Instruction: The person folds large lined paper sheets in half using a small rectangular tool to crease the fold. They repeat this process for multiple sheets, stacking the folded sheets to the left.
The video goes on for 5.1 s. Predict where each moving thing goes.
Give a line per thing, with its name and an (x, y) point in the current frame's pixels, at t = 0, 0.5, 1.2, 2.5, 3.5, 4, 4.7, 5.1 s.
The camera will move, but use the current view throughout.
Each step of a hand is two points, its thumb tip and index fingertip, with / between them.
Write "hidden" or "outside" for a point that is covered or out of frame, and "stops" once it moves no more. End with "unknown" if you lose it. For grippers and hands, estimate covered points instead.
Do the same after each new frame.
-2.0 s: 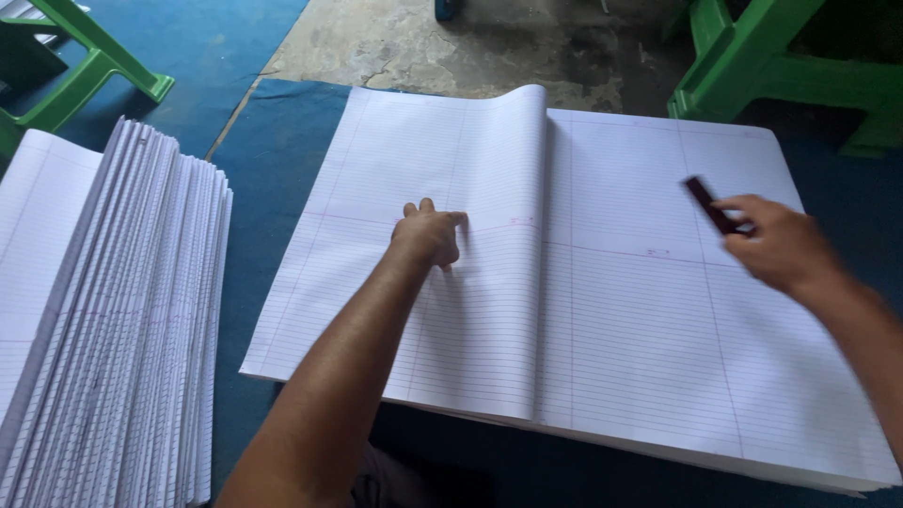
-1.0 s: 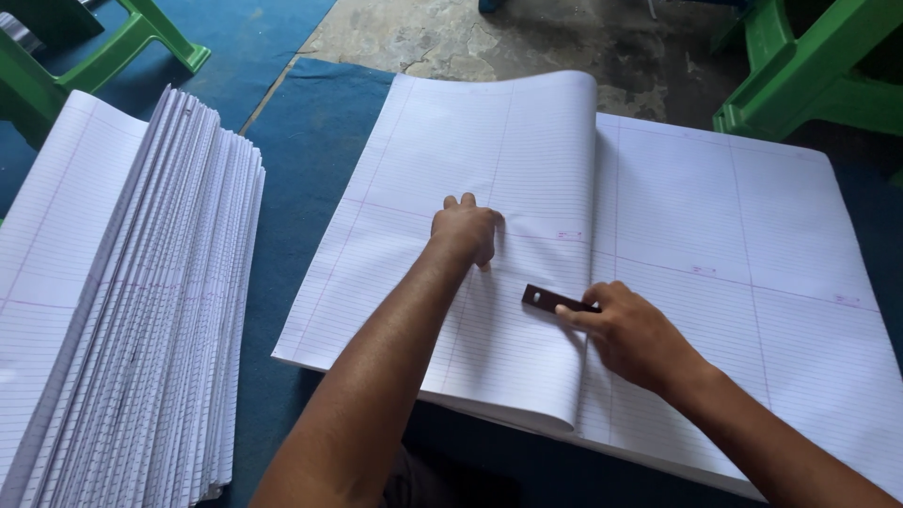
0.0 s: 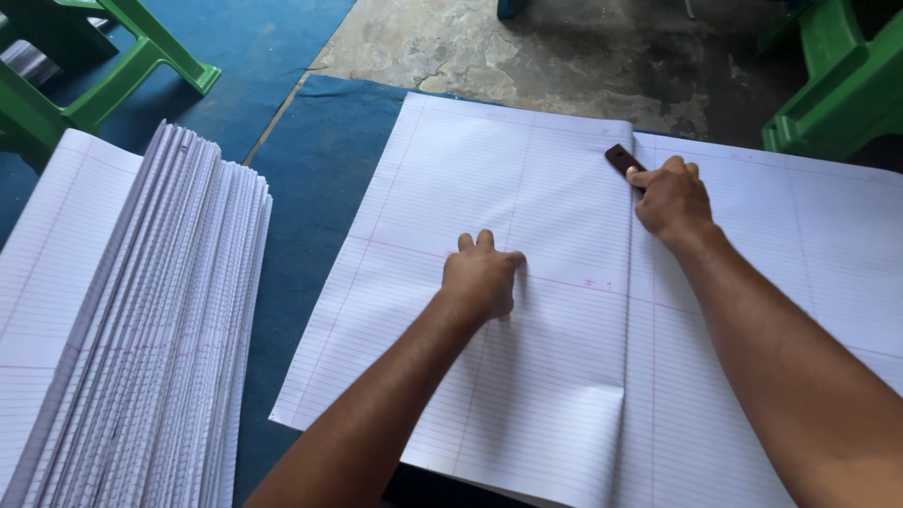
dark brown rectangular creasing tool: (632, 171) (631, 133) (622, 217) outside (831, 381) (846, 406) stops
large lined paper sheets, folded as one bunch: (477, 289) (482, 279) (475, 290) (474, 319) (472, 303) (476, 307) (523, 315) (592, 331)
left hand: (493, 296)/(521, 264) (487, 284)/(516, 260) (498, 323)/(524, 270) (500, 338)/(525, 282) (503, 338)/(517, 280) (506, 341)/(488, 303) (409, 288)/(393, 284) (443, 291)/(438, 285)
right hand: (637, 196)/(629, 179) (632, 150)/(635, 147) (641, 242)/(626, 215) outside (803, 401)/(818, 383) (617, 335)/(643, 342) (681, 324)/(682, 339) (764, 328)/(760, 337)

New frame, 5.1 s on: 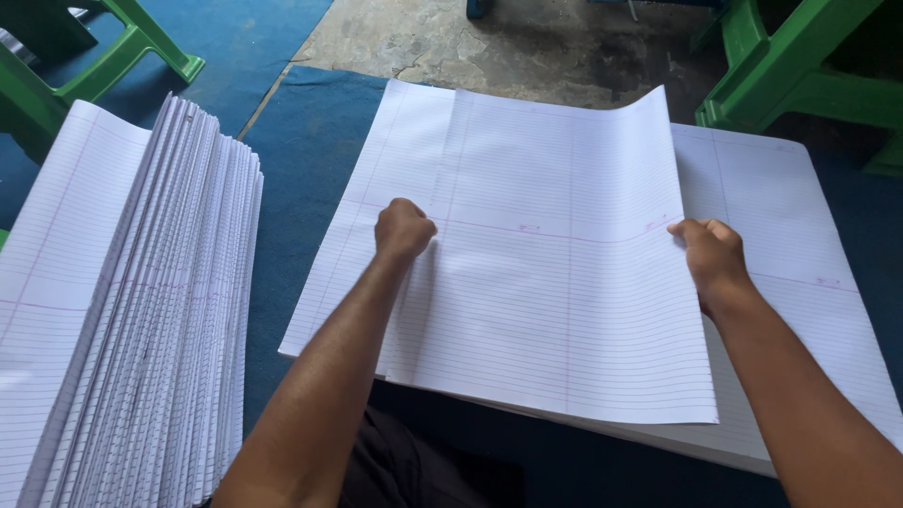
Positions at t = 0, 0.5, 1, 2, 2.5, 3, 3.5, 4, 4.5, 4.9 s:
dark brown rectangular creasing tool: (743, 295) (743, 295) (743, 295) (743, 295) (743, 295) (743, 295) (736, 289) (728, 283) (523, 279) (536, 301)
large lined paper sheets, folded as one bunch: (553, 247) (521, 249) (508, 239) (489, 240) (488, 240) (490, 241) (501, 237) stops
left hand: (432, 228)/(427, 224) (435, 233)/(434, 225) (438, 231)/(435, 220) (441, 227)/(434, 221) (438, 225)/(434, 221) (436, 219)/(436, 197) (459, 223)/(462, 222) (470, 253)/(472, 228) (467, 261)/(471, 228) (465, 260)/(470, 231)
right hand: (676, 226)/(675, 237) (566, 247)/(574, 239) (544, 263)/(574, 219) (490, 268)/(530, 219) (486, 275)/(526, 221) (482, 276)/(522, 223) (672, 275)/(687, 231) (734, 318)/(743, 276) (564, 297)/(525, 284) (574, 318)/(537, 312)

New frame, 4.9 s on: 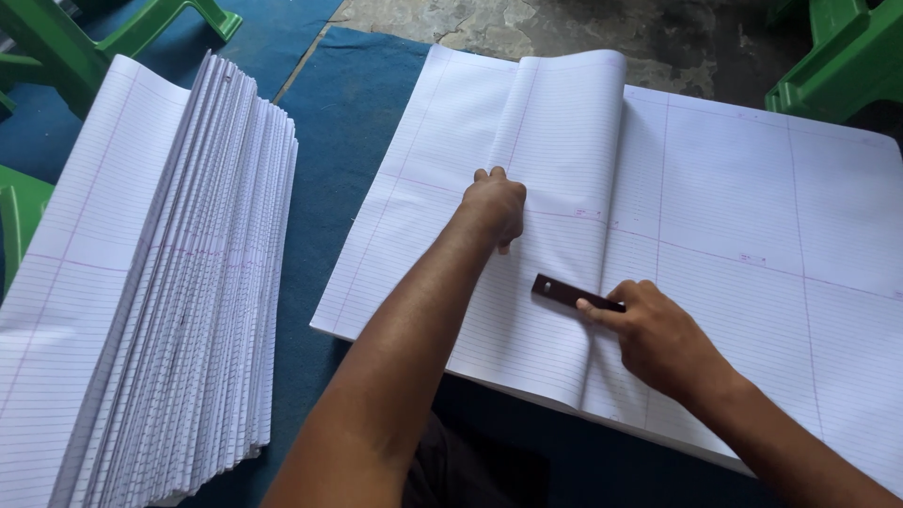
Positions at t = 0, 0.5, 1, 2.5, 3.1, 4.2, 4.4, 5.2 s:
dark brown rectangular creasing tool: (577, 296) (591, 177) (601, 102) (590, 237) (574, 393) outside outside outside
left hand: (503, 247)/(510, 217) (503, 246)/(509, 207) (498, 236)/(507, 202) (506, 244)/(514, 203) (503, 250)/(515, 217) (617, 323)/(588, 266) (618, 318)/(592, 264) (609, 277)/(602, 272)
right hand: (617, 317)/(576, 308) (609, 207)/(596, 200) (611, 140)/(602, 119) (622, 257)/(588, 249) (619, 413)/(570, 392) outside outside outside

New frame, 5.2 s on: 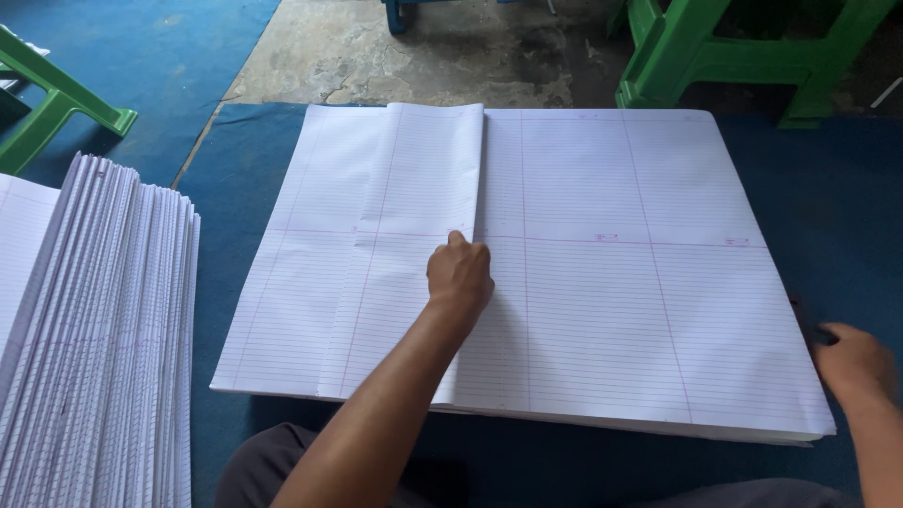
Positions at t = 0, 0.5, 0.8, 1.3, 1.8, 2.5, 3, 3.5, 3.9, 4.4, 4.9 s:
large lined paper sheets, folded as one bunch: (416, 243) (406, 237) (404, 233) (410, 235) (399, 260) (269, 223) outside outside outside (3, 392) (19, 382)
left hand: (473, 275)/(468, 272) (443, 231)/(445, 232) (415, 198)/(417, 204) (352, 171)/(367, 171) (338, 256)/(325, 253) (187, 212)/(177, 195) outside outside outside outside outside
right hand: (818, 338)/(824, 325) (732, 235)/(730, 217) (525, 231)/(529, 214) (432, 217)/(432, 231) (402, 258)/(427, 255) (257, 233)/(293, 219) outside outside outside outside outside/(40, 330)

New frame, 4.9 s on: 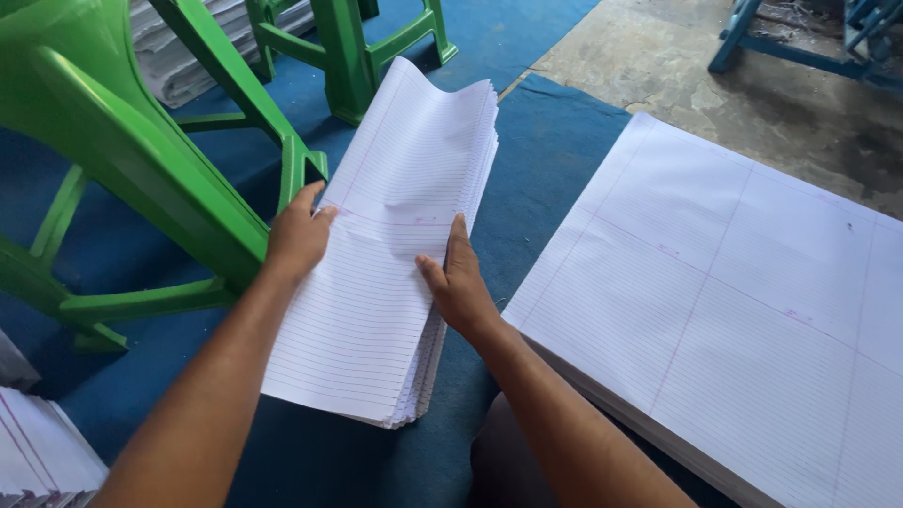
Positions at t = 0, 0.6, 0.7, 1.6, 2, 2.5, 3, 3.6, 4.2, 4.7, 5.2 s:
left hand: (337, 202)/(328, 180) (364, 227)/(344, 189) (364, 228)/(344, 189) (352, 310)/(331, 261) (358, 315)/(336, 264) (349, 312)/(330, 263) (346, 311)/(326, 261) (370, 242)/(346, 196) (407, 157)/(391, 114) (411, 138)/(388, 105) (404, 143)/(383, 109)
right hand: (417, 257)/(459, 214) (399, 261)/(382, 212) (369, 290)/(367, 267) (353, 329)/(385, 275) (359, 329)/(387, 278) (355, 321)/(380, 271) (384, 217)/(423, 175) (391, 211)/(435, 173) (397, 209)/(443, 173) (396, 207)/(440, 172) (408, 161)/(440, 128)

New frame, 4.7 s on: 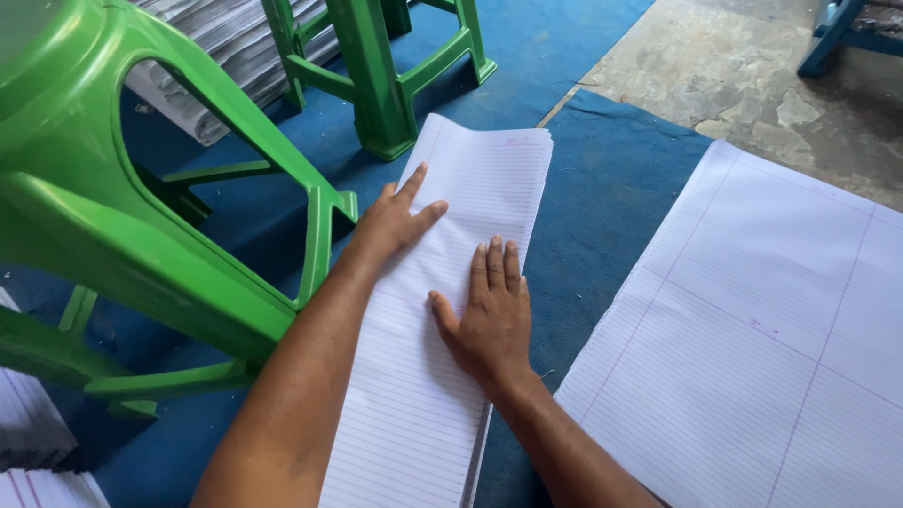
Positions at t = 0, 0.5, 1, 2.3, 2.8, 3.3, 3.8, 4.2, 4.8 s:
left hand: (451, 204)/(424, 161) (443, 208)/(418, 165) (440, 201)/(396, 149) (418, 186)/(385, 164) (539, 193)/(548, 145) (743, 405)/(737, 375) outside outside outside
right hand: (434, 294)/(485, 248) (448, 232)/(484, 189) (463, 191)/(511, 157) (535, 182)/(568, 145) (827, 271)/(862, 258) outside outside outside outside

